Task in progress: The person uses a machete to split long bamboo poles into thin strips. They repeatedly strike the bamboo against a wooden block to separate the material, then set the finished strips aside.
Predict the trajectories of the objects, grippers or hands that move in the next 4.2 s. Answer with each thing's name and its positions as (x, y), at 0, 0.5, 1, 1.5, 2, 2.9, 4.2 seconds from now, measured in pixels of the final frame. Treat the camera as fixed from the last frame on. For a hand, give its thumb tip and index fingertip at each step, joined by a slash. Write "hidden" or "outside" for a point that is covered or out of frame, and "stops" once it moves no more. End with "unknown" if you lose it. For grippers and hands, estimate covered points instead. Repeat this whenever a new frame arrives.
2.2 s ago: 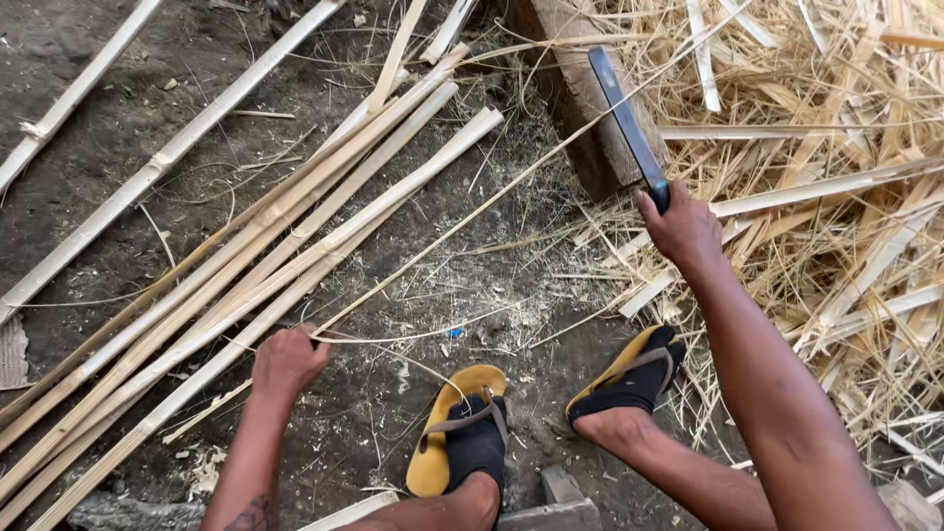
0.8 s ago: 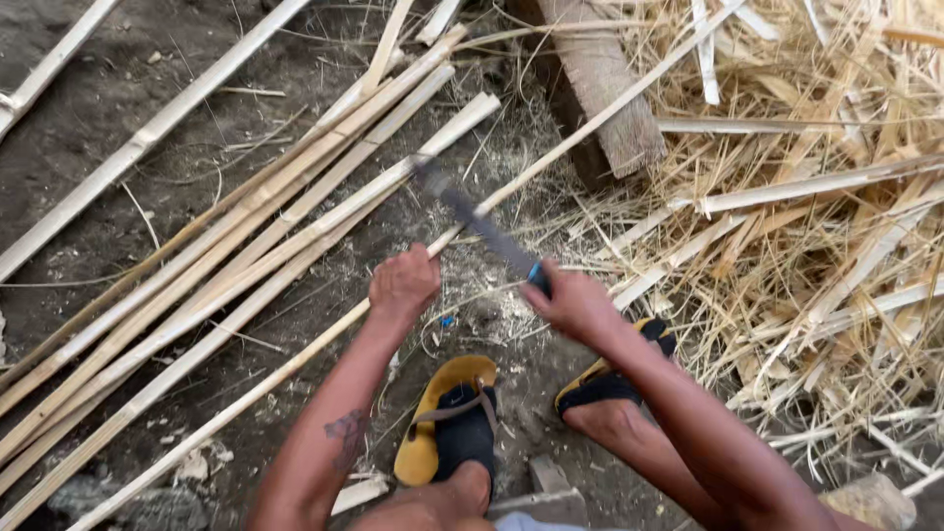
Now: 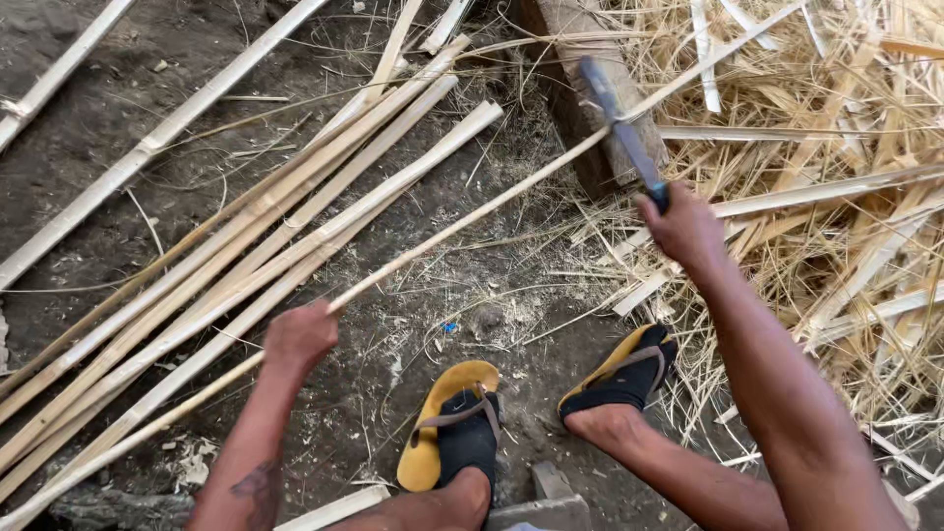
machete with black handle: (628, 142) (501, 238) (483, 269) (655, 177) (737, 190) (574, 225) (614, 165)
long bamboo strip with green back: (386, 270) (450, 251) (395, 284) (385, 301) (487, 227) (495, 252) (409, 303)
left hand: (328, 320)/(323, 332) (442, 265)/(430, 276) (380, 307)/(373, 319) (329, 347)/(322, 350) (474, 254)/(451, 257) (479, 276)/(474, 275) (394, 314)/(383, 325)
right hand: (636, 216)/(649, 208) (533, 293)/(551, 296) (549, 301)/(564, 284) (683, 230)/(701, 228) (779, 245)/(821, 218) (602, 275)/(617, 274) (636, 217)/(651, 214)

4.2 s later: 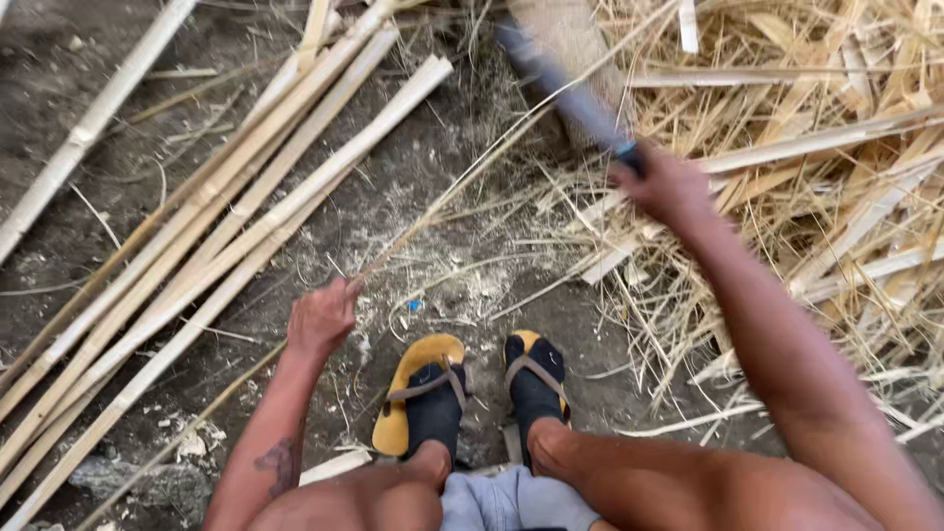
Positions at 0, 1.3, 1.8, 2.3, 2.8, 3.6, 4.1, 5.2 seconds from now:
machete with black handle: (581, 108) (468, 235) (585, 112) (585, 94) (537, 161) (544, 155) (617, 90) (750, 45)
long bamboo strip with green back: (373, 265) (446, 209) (390, 252) (341, 246) (428, 190) (381, 255) (350, 264) (338, 267)
left hand: (357, 278)/(348, 289) (421, 231)/(411, 242) (378, 265)/(370, 277) (327, 283)/(295, 294) (485, 166)/(478, 175) (406, 239)/(395, 254) (386, 253)/(376, 265) (351, 270)/(339, 281)
right hand: (604, 166)/(623, 163) (523, 262)/(547, 245) (591, 178)/(619, 177) (608, 165)/(640, 159) (561, 229)/(581, 233) (569, 225)/(594, 225) (634, 156)/(662, 157) (727, 127)/(740, 145)

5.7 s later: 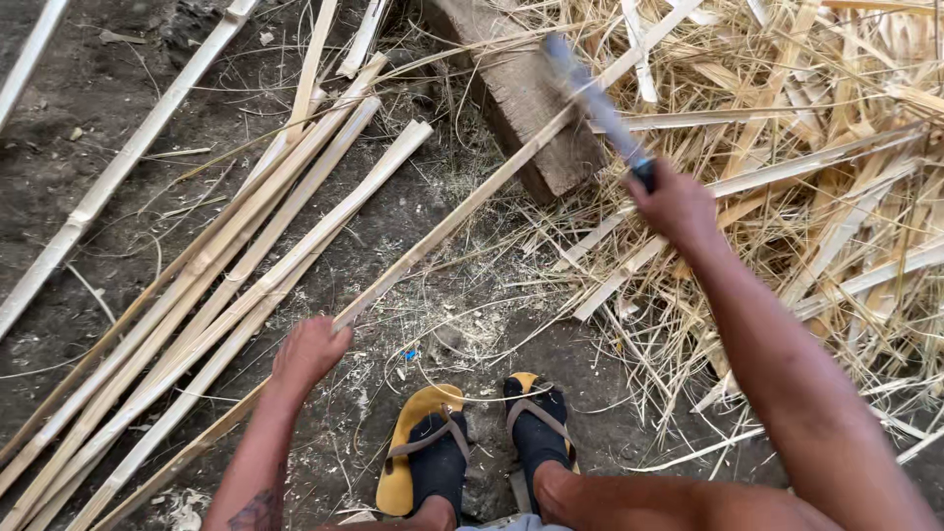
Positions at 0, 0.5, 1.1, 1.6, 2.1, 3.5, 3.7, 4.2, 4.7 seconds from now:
machete with black handle: (611, 122) (573, 146) (465, 235) (521, 188) (463, 257) (482, 236) (585, 128) (589, 121) (585, 129)
long bamboo strip with green back: (339, 322) (343, 308) (396, 275) (387, 270) (400, 272) (393, 269) (362, 293) (345, 304) (292, 325)
left hand: (346, 330)/(332, 341) (348, 311)/(334, 327) (409, 272)/(401, 276) (400, 266)/(386, 277) (407, 273)/(396, 291) (411, 261)/(395, 278) (382, 290)/(364, 309) (364, 296)/(344, 324) (294, 334)/(283, 342)
right hand: (622, 182)/(646, 183) (609, 214)/(610, 203) (512, 289)/(535, 273) (542, 250)/(568, 247) (524, 286)/(541, 281) (537, 277)/(556, 267) (596, 203)/(615, 202) (596, 185)/(616, 186) (612, 192)/(636, 182)

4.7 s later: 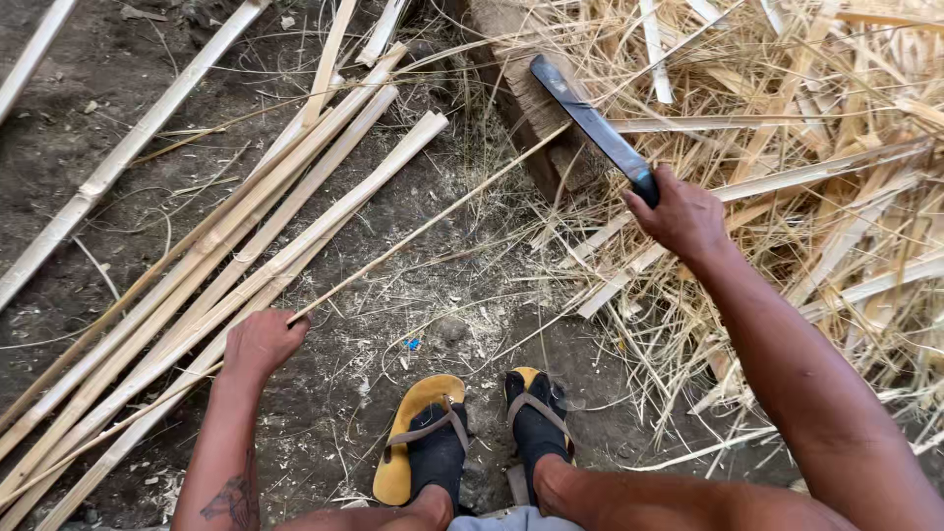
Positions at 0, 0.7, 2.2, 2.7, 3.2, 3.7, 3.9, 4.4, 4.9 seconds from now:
machete with black handle: (602, 136) (600, 148) (564, 156) (481, 261) (495, 232) (484, 268) (515, 204) (607, 134) (490, 254)
long bamboo strip with green back: (298, 314) (371, 277) (338, 317) (390, 284) (367, 292) (380, 301) (375, 299) (324, 331) (395, 281)
left hand: (300, 323)/(288, 331) (377, 274)/(365, 282) (360, 310)/(350, 326) (411, 268)/(405, 278) (380, 285)/(374, 303) (389, 285)/(387, 292) (395, 282)/(387, 289) (335, 320)/(330, 334) (427, 256)/(421, 268)
right hand: (626, 201)/(650, 192) (615, 212)/(638, 212) (598, 217)/(608, 215) (529, 293)/(550, 287) (551, 276)/(564, 269) (522, 310)/(543, 293) (545, 267)/(568, 268) (617, 201)/(642, 205) (554, 287)/(570, 279)

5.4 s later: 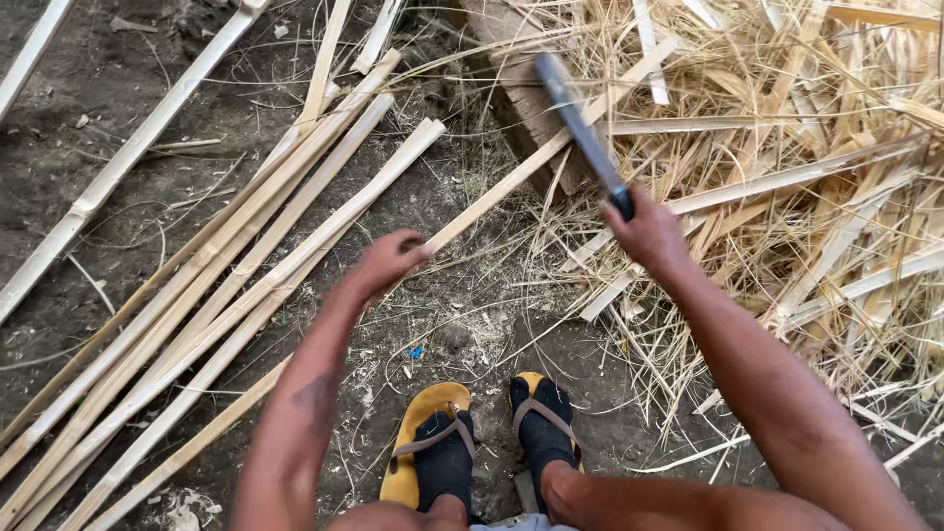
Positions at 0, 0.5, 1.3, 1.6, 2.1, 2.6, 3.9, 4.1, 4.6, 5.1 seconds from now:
machete with black handle: (587, 142) (530, 197) (694, 117) (479, 274) (606, 172) (541, 197) (566, 165) (584, 146) (654, 172) (637, 215)
long bamboo strip with green back: (361, 298) (348, 328) (319, 356) (344, 342) (321, 352) (336, 339) (307, 349) (308, 349) (298, 354) (262, 384)
left hand: (427, 254)/(420, 253) (432, 269)/(428, 281) (393, 304)/(388, 313) (409, 284)/(405, 289) (398, 283)/(392, 287) (410, 281)/(404, 292) (404, 279)/(392, 292) (406, 276)/(392, 291) (382, 296)/(372, 293) (364, 314)/(345, 305)
right hand: (602, 216)/(620, 219) (561, 263)/(578, 261) (684, 191)/(694, 198) (544, 309)/(560, 300) (620, 244)/(636, 242) (575, 263)/(596, 261) (605, 225)/(620, 225) (621, 214)/(640, 217) (664, 235)/(678, 247) (567, 278)/(561, 206)

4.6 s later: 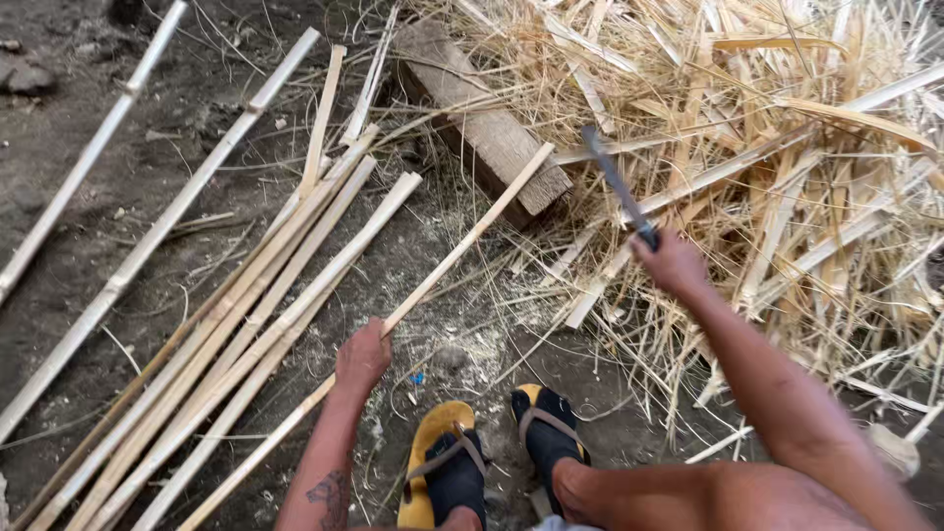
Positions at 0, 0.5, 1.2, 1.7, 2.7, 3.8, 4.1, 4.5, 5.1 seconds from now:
machete with black handle: (622, 195) (616, 235) (616, 235) (616, 235) (616, 235) (616, 235) (616, 235) (606, 204) (639, 210)
long bamboo strip with green back: (314, 398) (279, 421) (174, 489) outside hidden (330, 259) (347, 284) (375, 236) (379, 236)
left hand: (386, 337)/(377, 336) (365, 348)/(348, 343) (289, 386)/(283, 373) (253, 328)/(234, 319) unknown
right hand: (633, 246)/(651, 255) (527, 286)/(509, 224) (455, 307)/(485, 261) (479, 257)/(527, 223) unknown

